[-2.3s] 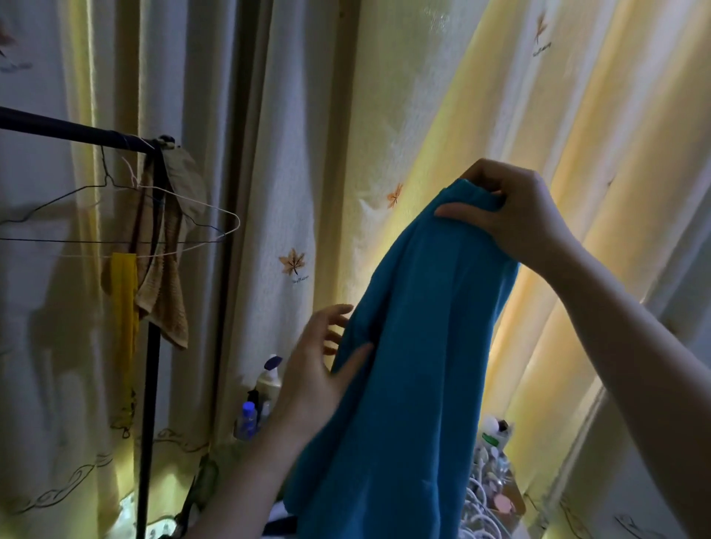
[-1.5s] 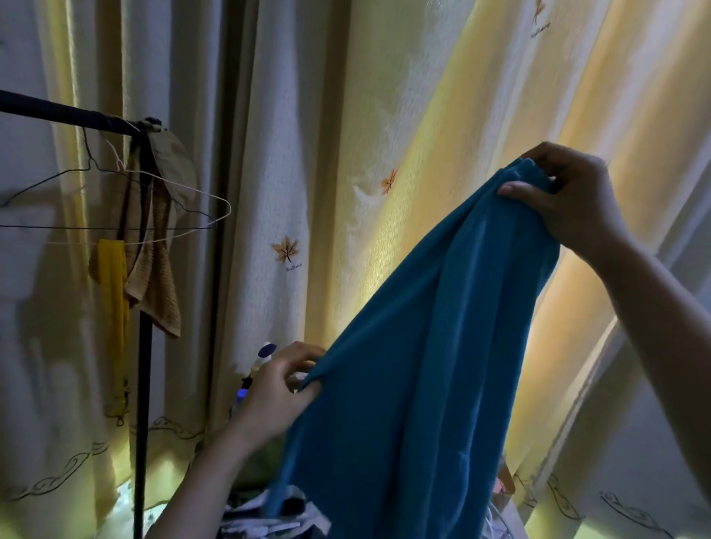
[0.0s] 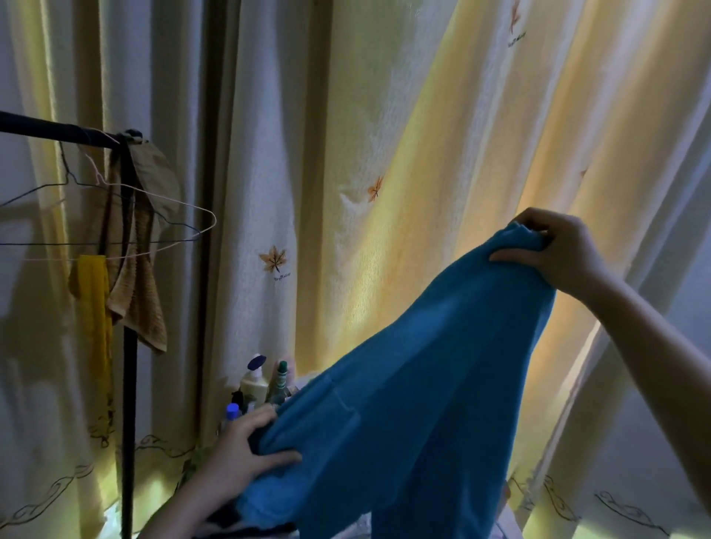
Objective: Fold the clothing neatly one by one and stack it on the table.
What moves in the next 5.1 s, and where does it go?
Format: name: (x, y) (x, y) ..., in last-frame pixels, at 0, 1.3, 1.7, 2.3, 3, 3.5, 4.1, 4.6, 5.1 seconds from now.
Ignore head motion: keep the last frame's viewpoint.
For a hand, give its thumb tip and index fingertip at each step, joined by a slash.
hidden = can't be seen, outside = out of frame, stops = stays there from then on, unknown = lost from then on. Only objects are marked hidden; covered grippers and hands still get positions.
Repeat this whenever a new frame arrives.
blue T-shirt: (428, 395) (382, 344) (363, 357) (385, 415) (153, 378) hidden hidden outside outside
left hand: (300, 464)/(299, 436) (203, 333)/(166, 331) unknown
right hand: (489, 255)/(505, 241) (465, 199)/(481, 207) (462, 208)/(481, 218) (472, 274)/(469, 274) (362, 178)/(349, 153) unknown

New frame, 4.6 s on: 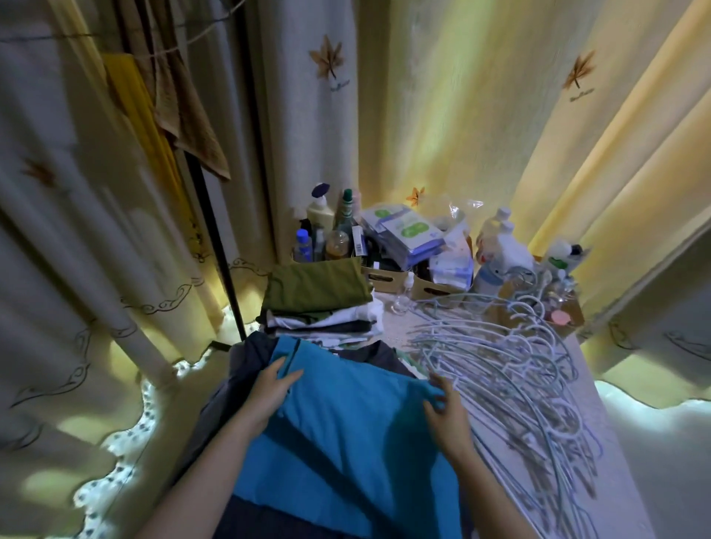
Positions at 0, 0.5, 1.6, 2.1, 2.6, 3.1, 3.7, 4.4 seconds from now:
blue T-shirt: (350, 439) (343, 442) (306, 411) (320, 326) (314, 277) stops
dark navy collared shirt: (289, 513) (289, 513) (289, 513) (289, 513) (289, 513) (326, 418) (329, 434) (349, 343)
left hand: (303, 366)/(299, 353) (346, 400)/(347, 379) (294, 396)/(321, 338) (290, 292)/(291, 289) (280, 283)/(263, 277) (279, 358)/(278, 344) (281, 371)/(278, 350) (281, 225)/(288, 217)
right hand: (425, 403)/(430, 377) (410, 443)/(417, 439) (331, 414)/(316, 395) (411, 327)/(369, 344) (365, 289)/(370, 268) (388, 386)/(401, 373) (396, 412)/(388, 399) (491, 246)/(486, 256)

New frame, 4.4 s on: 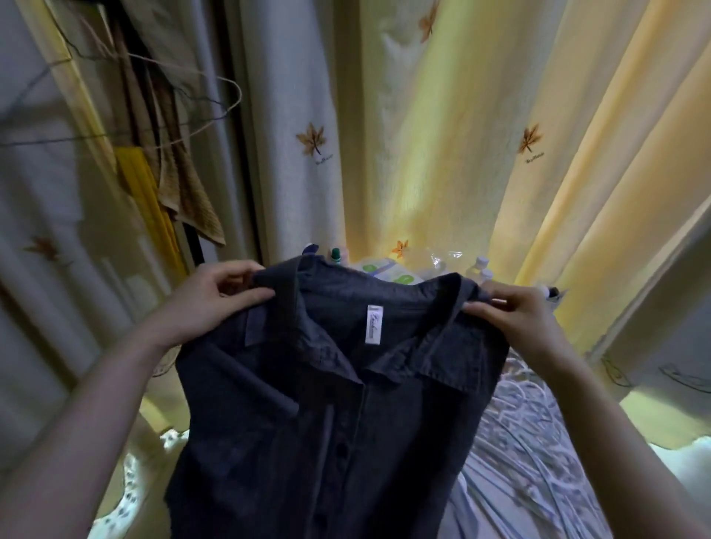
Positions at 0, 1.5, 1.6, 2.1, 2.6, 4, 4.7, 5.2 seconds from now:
dark navy collared shirt: hidden outside outside outside outside outside (401, 530) (411, 525)
left hand: (273, 295)/(279, 287) (332, 421)/(344, 400) (331, 425)/(343, 399) (325, 423)/(337, 390) (360, 408)/(351, 404) (307, 421)/(326, 405) (325, 431)/(343, 419) (349, 410)/(329, 388)
right hand: (461, 302)/(459, 310) (395, 381)/(387, 391) (389, 378)/(380, 388) (362, 387)/(360, 395) (352, 394)/(349, 393) (366, 424)/(367, 423) (364, 424)/(361, 415) (369, 375)/(365, 367)

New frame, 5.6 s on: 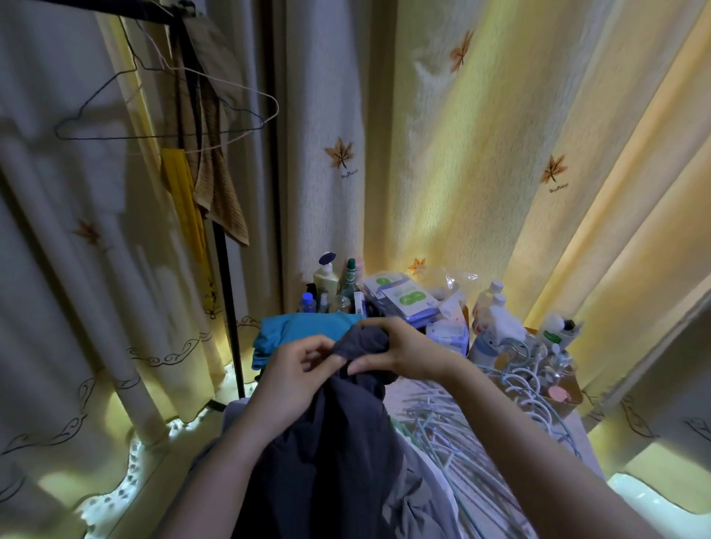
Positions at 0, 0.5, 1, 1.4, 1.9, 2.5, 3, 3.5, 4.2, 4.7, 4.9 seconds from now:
dark navy collared shirt: (328, 445) (392, 294) (408, 244) (441, 263) (398, 232) (200, 236) (304, 364) (346, 492) (317, 483) (291, 480) (281, 479)
left hand: (342, 356)/(348, 360) (296, 233)/(302, 215) (298, 197)/(335, 188) (416, 205)/(390, 193) (264, 161)/(259, 136) outside (269, 507)/(280, 474) outside (383, 449)/(399, 464) (283, 465)/(279, 437) (322, 453)/(338, 446)
right hand: (343, 365)/(346, 342) (400, 125)/(428, 119) (451, 62)/(506, 44) (439, 62)/(484, 38) (564, 52)/(584, 25) (297, 49)/(299, 32) (430, 269)/(422, 260) (554, 519)/(551, 526) (463, 461)/(442, 450) (397, 489)/(408, 508) (386, 490)/(398, 520)

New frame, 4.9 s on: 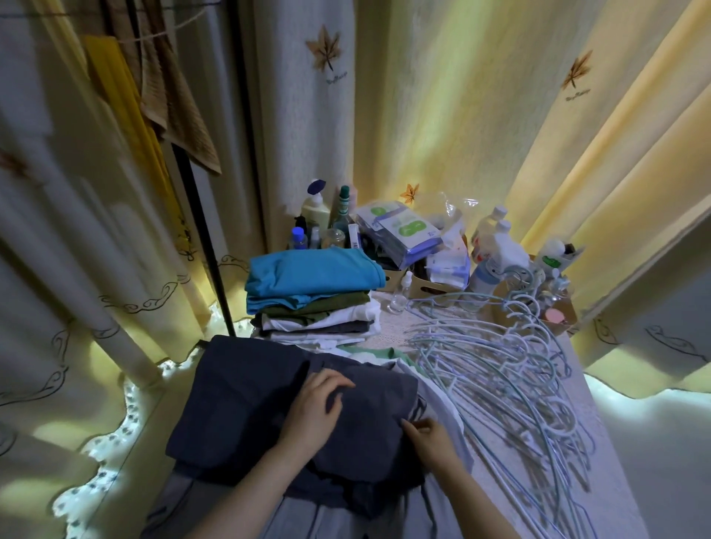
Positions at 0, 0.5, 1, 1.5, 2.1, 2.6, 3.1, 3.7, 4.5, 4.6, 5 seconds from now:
dark navy collared shirt: (294, 420) (300, 420) (427, 455) (367, 446) (376, 429) (532, 392) (518, 385) (529, 392) stops
gray button-up shirt: (311, 518) (311, 518) (311, 518) (311, 518) (311, 518) (311, 518) (311, 518) (359, 454) stops
left hand: (336, 394)/(352, 387) (425, 370)/(419, 372) (479, 371)/(479, 363) (338, 392)/(321, 374) (358, 402)/(341, 332) (490, 349)/(477, 340) (379, 373)/(381, 368) (346, 394)/(346, 390) (323, 441)/(314, 411) (303, 487)/(316, 434) (307, 372)/(307, 375)
right hand: (399, 420)/(414, 446) (406, 460)/(408, 462) (512, 475)/(498, 439) (424, 445)/(436, 461) (431, 451)/(411, 410) (595, 356)/(609, 344) (535, 405)/(534, 386) (417, 431)/(432, 416) (413, 392)/(407, 392) (414, 386)/(409, 391) (416, 430)/(413, 424)

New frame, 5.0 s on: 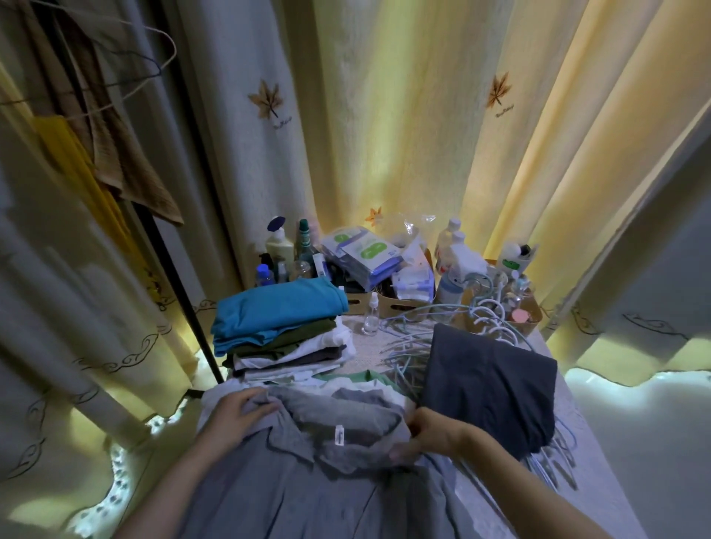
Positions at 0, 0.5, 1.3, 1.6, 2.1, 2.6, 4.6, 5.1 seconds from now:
gray button-up shirt: (322, 478) (377, 343) (420, 247) (396, 271) (358, 353) (360, 379) hidden hidden
left hand: (276, 406)/(274, 409) (304, 225)/(320, 195) (272, 41)/(287, 53) (307, 128)/(319, 140) (375, 285)/(343, 236) (368, 318)/(389, 287) unknown
right hand: (388, 449)/(386, 443) (498, 237)/(485, 231) (547, 50)/(537, 55) (473, 103)/(481, 112) (370, 261)/(350, 267) (388, 312)/(376, 278) unknown

